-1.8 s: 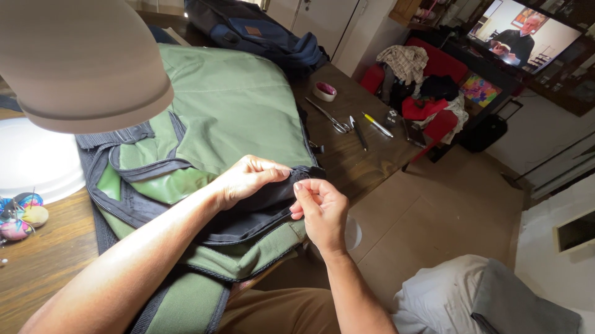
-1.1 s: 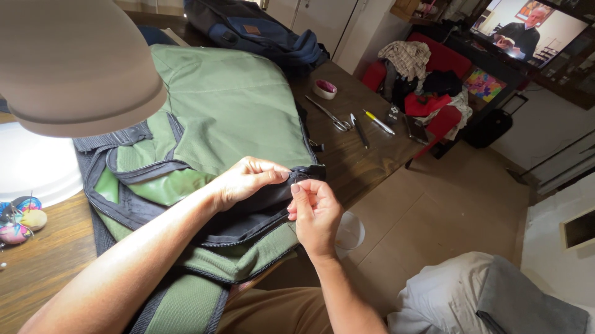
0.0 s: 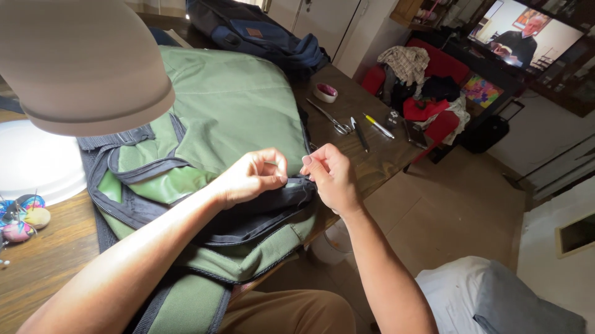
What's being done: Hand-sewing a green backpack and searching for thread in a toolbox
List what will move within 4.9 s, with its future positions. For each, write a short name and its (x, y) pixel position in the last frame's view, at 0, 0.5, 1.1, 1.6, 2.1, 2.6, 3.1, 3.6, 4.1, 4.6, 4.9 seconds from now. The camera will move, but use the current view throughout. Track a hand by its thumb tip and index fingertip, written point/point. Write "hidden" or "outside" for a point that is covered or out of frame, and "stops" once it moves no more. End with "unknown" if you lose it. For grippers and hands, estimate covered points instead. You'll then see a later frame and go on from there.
sewing needle with black thread: (306, 167) (353, 134) (308, 205) (299, 198) (298, 196) (297, 195) (295, 191) (297, 193) (298, 183) (324, 138) (339, 162)
left hand: (285, 180)/(288, 174) (287, 202)/(287, 188) (292, 186)/(285, 184) (297, 190)/(298, 180) (294, 189)/(298, 186) (294, 188)/(296, 187) (294, 184)/(297, 188) (294, 185)/(297, 189) stops
right hand: (305, 156)/(306, 164) (359, 131)/(355, 136) (310, 206)/(309, 206) (300, 200)/(301, 202) (298, 200)/(299, 202) (297, 196)/(299, 199) (296, 192)/(299, 195) (292, 202)/(300, 191) (294, 190)/(298, 177) (328, 133)/(324, 136) (342, 160)/(333, 169)

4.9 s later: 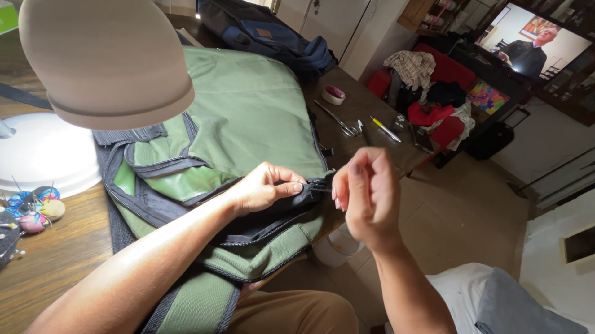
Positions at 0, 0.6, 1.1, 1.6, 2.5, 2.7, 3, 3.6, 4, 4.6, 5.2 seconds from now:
green backpack: (224, 159) (222, 157) (222, 157) (221, 157) (222, 159) (221, 159) (221, 160) (221, 167) (228, 163) (239, 182) (214, 175)
white gooseneck desk lamp: (109, 64) (109, 64) (109, 64) (109, 64) (109, 64) (109, 64) (109, 64) (109, 64) (126, 60) (170, 108) (152, 99)
sewing needle with black thread: (353, 163) (310, 200) (307, 200) (307, 200) (305, 199) (305, 198) (304, 196) hidden hidden hidden hidden
left hand: (303, 190)/(308, 191) (301, 197)/(302, 195) (302, 195)/(304, 193) (301, 189)/(304, 193) (300, 189)/(304, 193) (300, 191)/(304, 195) (300, 188)/(302, 194) (300, 184)/(301, 187) (307, 186)/(311, 185) (302, 184)/(306, 185) (286, 167)/(292, 169)
right hand: (356, 162)/(347, 170) (316, 206)/(315, 207) (308, 203)/(308, 203) (310, 205)/(308, 203) (305, 203)/(306, 203) (305, 202)/(307, 202) (303, 199)/(306, 199) (243, 121)/(273, 86) (41, 2)/outside (90, 66)/(111, 30) (37, 55)/outside

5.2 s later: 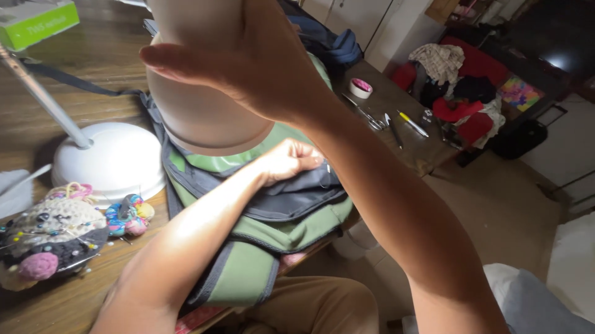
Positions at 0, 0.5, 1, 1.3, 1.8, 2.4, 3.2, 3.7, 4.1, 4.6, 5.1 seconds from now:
green backpack: (253, 167) (272, 135) (282, 136) (277, 138) (277, 142) (268, 172) (268, 169) stops
sewing needle with black thread: hidden hidden hidden (323, 153) (336, 111) (320, 185) (320, 180) stops
left hand: (321, 162)/(326, 164) (308, 161)/(315, 164) (307, 174)/(313, 175) (315, 173)/(323, 169) (322, 176)/(325, 170) (319, 175)/(319, 170) (315, 165)/(321, 167) (316, 165)/(321, 167) (316, 168)/(322, 168) stops
right hand: (155, 60)/(188, 2) (318, 171)/(321, 154) (325, 173)/(324, 159) (319, 159)/(322, 160) (336, 114)/(332, 113) (321, 187)/(324, 188) (321, 184)/(324, 184) stops

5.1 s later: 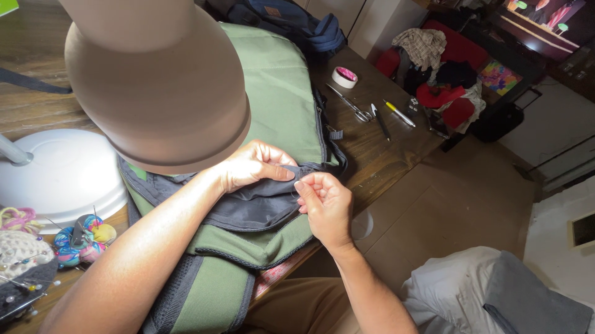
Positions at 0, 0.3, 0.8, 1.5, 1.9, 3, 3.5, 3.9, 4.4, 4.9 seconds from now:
sewing needle with black thread: (297, 181) (298, 177) (298, 168) (294, 162) (273, 127) (300, 184) stops
right hand: (299, 182)/(302, 181) (301, 177)/(312, 174) (291, 178)/(300, 159) (293, 162)/(297, 161) (275, 122)/(277, 124) (301, 186)/(303, 188) stops

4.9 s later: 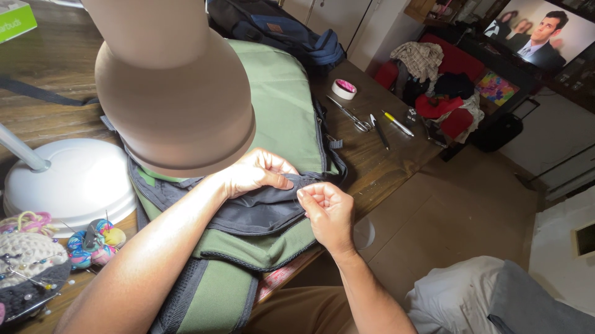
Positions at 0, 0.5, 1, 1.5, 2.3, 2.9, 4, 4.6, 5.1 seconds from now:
sewing needle with black thread: (298, 189) (299, 189) (299, 189) (300, 182) (303, 137) (308, 192) (333, 175) (322, 116) (316, 156)
left hand: (293, 187)/(298, 180) (293, 188)/(298, 180) (294, 187)/(299, 179) (291, 189)/(297, 181) (297, 187)/(301, 181) (297, 183)/(299, 182) (297, 169)/(303, 171) (299, 184)/(303, 176) (297, 176)/(304, 176)
right hand: (299, 192)/(301, 193) (299, 190)/(301, 191) (293, 196)/(300, 190) (292, 187)/(304, 172) (306, 135)/(301, 141) (309, 196)/(312, 195) (335, 177)/(334, 178) (318, 120)/(319, 121) (315, 149)/(315, 152)

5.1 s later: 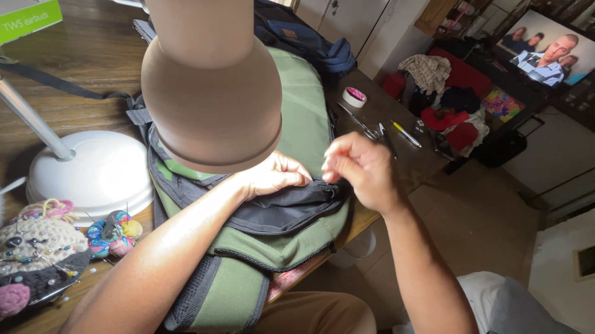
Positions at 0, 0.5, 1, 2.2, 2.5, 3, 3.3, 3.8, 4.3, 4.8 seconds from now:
green backpack: (262, 178) (262, 178) (262, 177) (262, 177) (263, 176) (262, 177) (261, 178) (259, 177) (260, 152) (260, 153)
sewing needle with black thread: (326, 161) (316, 178) (313, 176) (302, 173) (309, 177) (309, 178) (310, 179) (311, 191) (311, 175) (324, 197)
left hand: (304, 180)/(312, 181) (305, 178)/(311, 180) (305, 179)/(311, 180) (301, 182)/(303, 185) (303, 182)/(304, 186) (308, 187)/(308, 187) (308, 195)/(309, 191) (305, 190)/(304, 188) (299, 177)/(302, 185) (303, 178)/(306, 182)
right hand: (325, 155)/(326, 158) (325, 174)/(321, 180) (328, 174)/(326, 180) (305, 173)/(302, 167) (307, 171)/(304, 164) (305, 175)/(304, 166) (306, 175)/(308, 167) (307, 181)/(303, 159) (316, 188)/(308, 180) (327, 205)/(320, 207)

